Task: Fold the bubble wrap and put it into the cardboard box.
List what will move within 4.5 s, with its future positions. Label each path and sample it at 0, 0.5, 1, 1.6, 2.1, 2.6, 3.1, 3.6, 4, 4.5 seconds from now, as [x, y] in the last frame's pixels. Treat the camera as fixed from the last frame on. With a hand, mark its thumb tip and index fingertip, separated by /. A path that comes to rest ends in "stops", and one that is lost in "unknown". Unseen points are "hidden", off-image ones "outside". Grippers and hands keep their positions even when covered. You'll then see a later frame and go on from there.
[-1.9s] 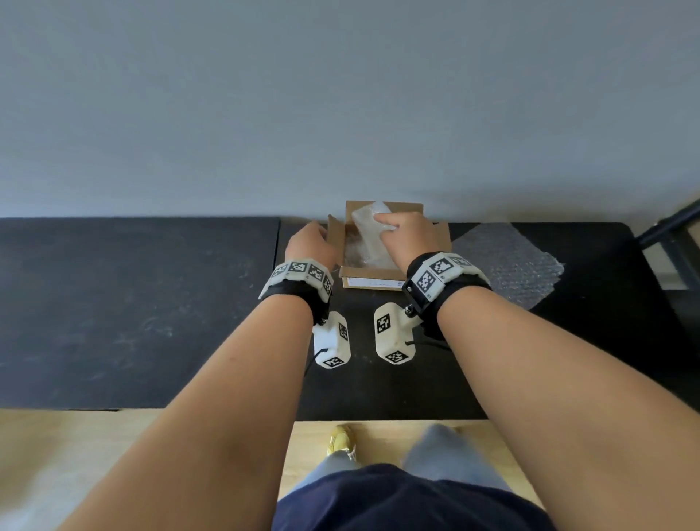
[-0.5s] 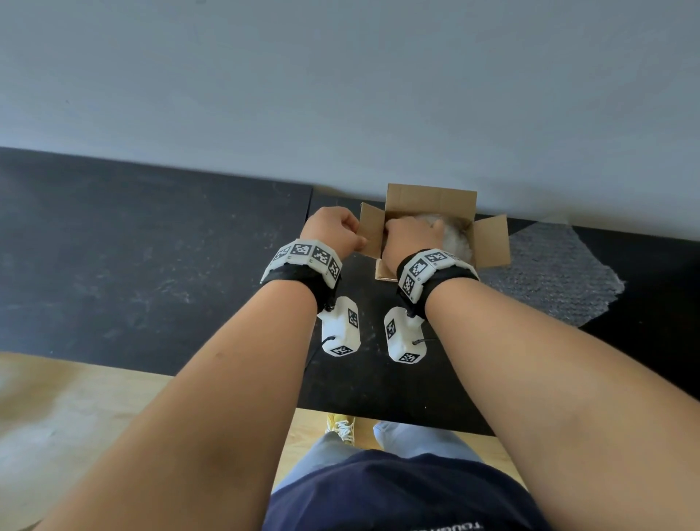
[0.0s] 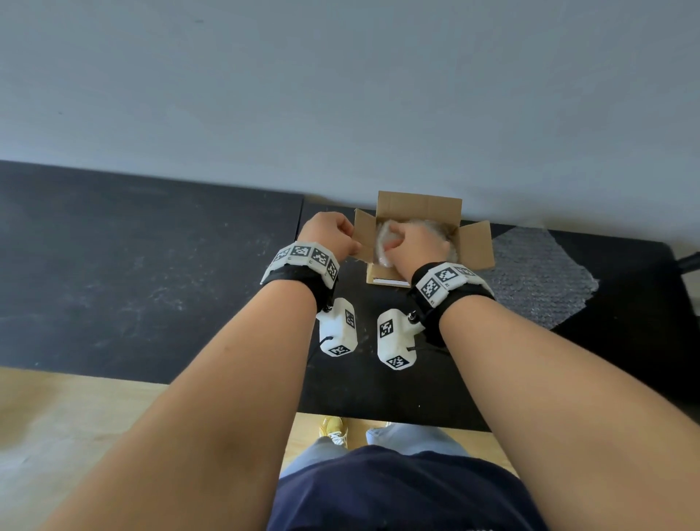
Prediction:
bubble wrap sheet: [538, 276] [538, 276] [538, 276] [538, 276] [538, 276] [525, 279] [515, 277] [526, 286] [529, 297] [515, 293]
left hand: [357, 248]/[354, 240] [356, 248]/[351, 240] [357, 245]/[355, 234] [412, 225]/[425, 193] [538, 260]/[547, 237] [502, 318]/[505, 290] [499, 318]/[498, 312] [564, 319]/[522, 304] [532, 318]/[513, 311] [497, 293]/[486, 303]
right hand: [392, 248]/[390, 228] [385, 252]/[380, 243] [394, 247]/[387, 230] [497, 241]/[482, 226] [596, 293]/[575, 277] [546, 324]/[534, 310] [529, 353]/[531, 312] [588, 317]/[577, 324] [589, 308]/[583, 318] [576, 292]/[571, 298]

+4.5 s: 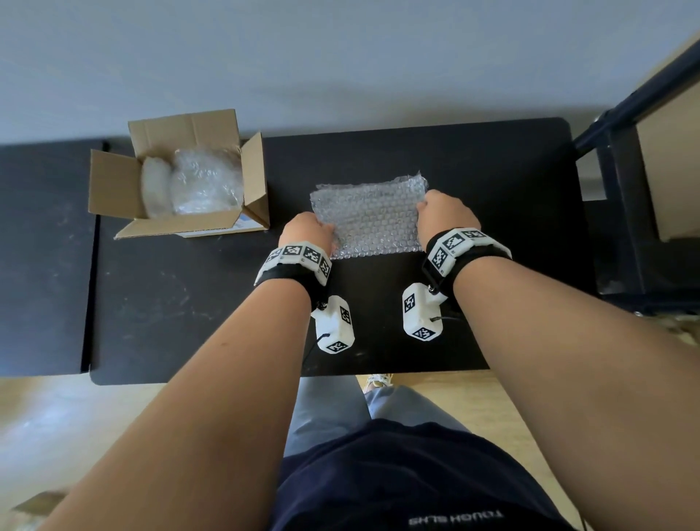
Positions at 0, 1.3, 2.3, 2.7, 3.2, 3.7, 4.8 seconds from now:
bubble wrap sheet: [370, 217] [380, 220] [384, 177] [387, 207] [378, 234] [375, 168] [353, 171]
left hand: [330, 224]/[325, 236] [350, 209]/[354, 176] [356, 197]/[369, 187] [340, 199]/[346, 176] [376, 215]/[378, 193] [353, 175]/[347, 163] [319, 169]/[319, 151]
right hand: [429, 206]/[428, 213] [413, 198]/[403, 197] [425, 190]/[419, 186] [453, 197]/[422, 196] [426, 195]/[397, 209] [396, 175]/[402, 174] [414, 154]/[375, 146]

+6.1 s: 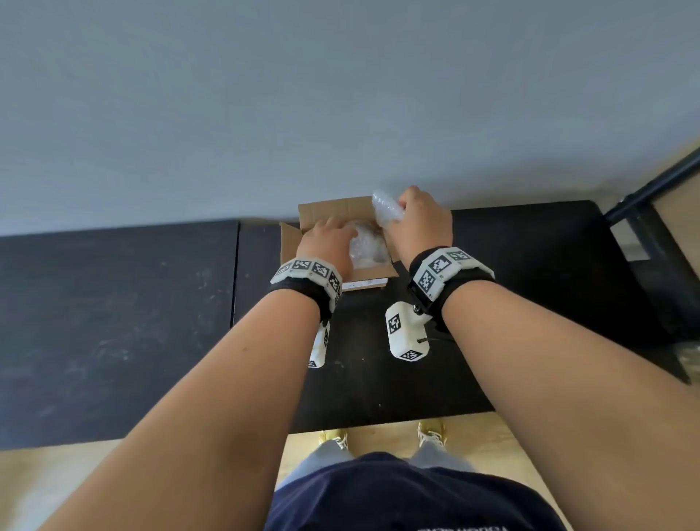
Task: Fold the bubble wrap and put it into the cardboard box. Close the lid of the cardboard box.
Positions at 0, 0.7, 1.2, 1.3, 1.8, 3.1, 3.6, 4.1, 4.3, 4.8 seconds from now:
bubble wrap sheet: [386, 208] [369, 232] [373, 236] [375, 237] [375, 237] [375, 245] [379, 247] [379, 247] [379, 247] hidden
left hand: [342, 255]/[356, 229] [351, 255]/[355, 236] [346, 264]/[358, 238] [346, 265]/[359, 238] [346, 264]/[361, 236] [345, 258]/[359, 232] [327, 250]/[345, 224] [293, 263]/[275, 231] [295, 265]/[283, 242] [341, 265]/[325, 241]
right hand: [400, 215]/[402, 206] [385, 229]/[391, 235] [391, 243]/[401, 246] [398, 240]/[404, 243] [394, 241]/[390, 242] [387, 244]/[380, 240] [393, 226]/[384, 222] [391, 252]/[414, 235] [396, 254]/[419, 226] [385, 255]/[381, 252]

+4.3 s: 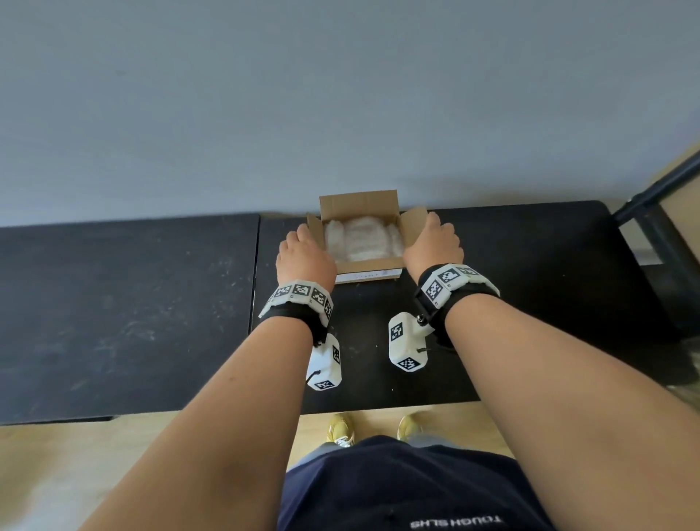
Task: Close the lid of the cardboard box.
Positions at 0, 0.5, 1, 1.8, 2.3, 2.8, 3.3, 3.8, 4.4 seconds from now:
small cardboard box: [363, 240] [366, 239] [364, 240] [363, 234] [361, 235] [363, 245] [365, 236] [368, 203] [368, 195]
left hand: [315, 252]/[304, 231] [359, 252]/[344, 230] [335, 269]/[345, 239] [348, 240]/[337, 189] [339, 235]/[339, 193] [339, 240]/[342, 227] [354, 250]/[339, 215] [352, 216]/[344, 190] [354, 208]/[347, 184]
right hand: [412, 243]/[433, 218] [400, 243]/[397, 243] [394, 268]/[401, 258] [393, 229]/[383, 188] [389, 225]/[373, 187] [393, 245]/[383, 236] [399, 244]/[383, 218] [398, 206]/[384, 188] [399, 199]/[384, 181]

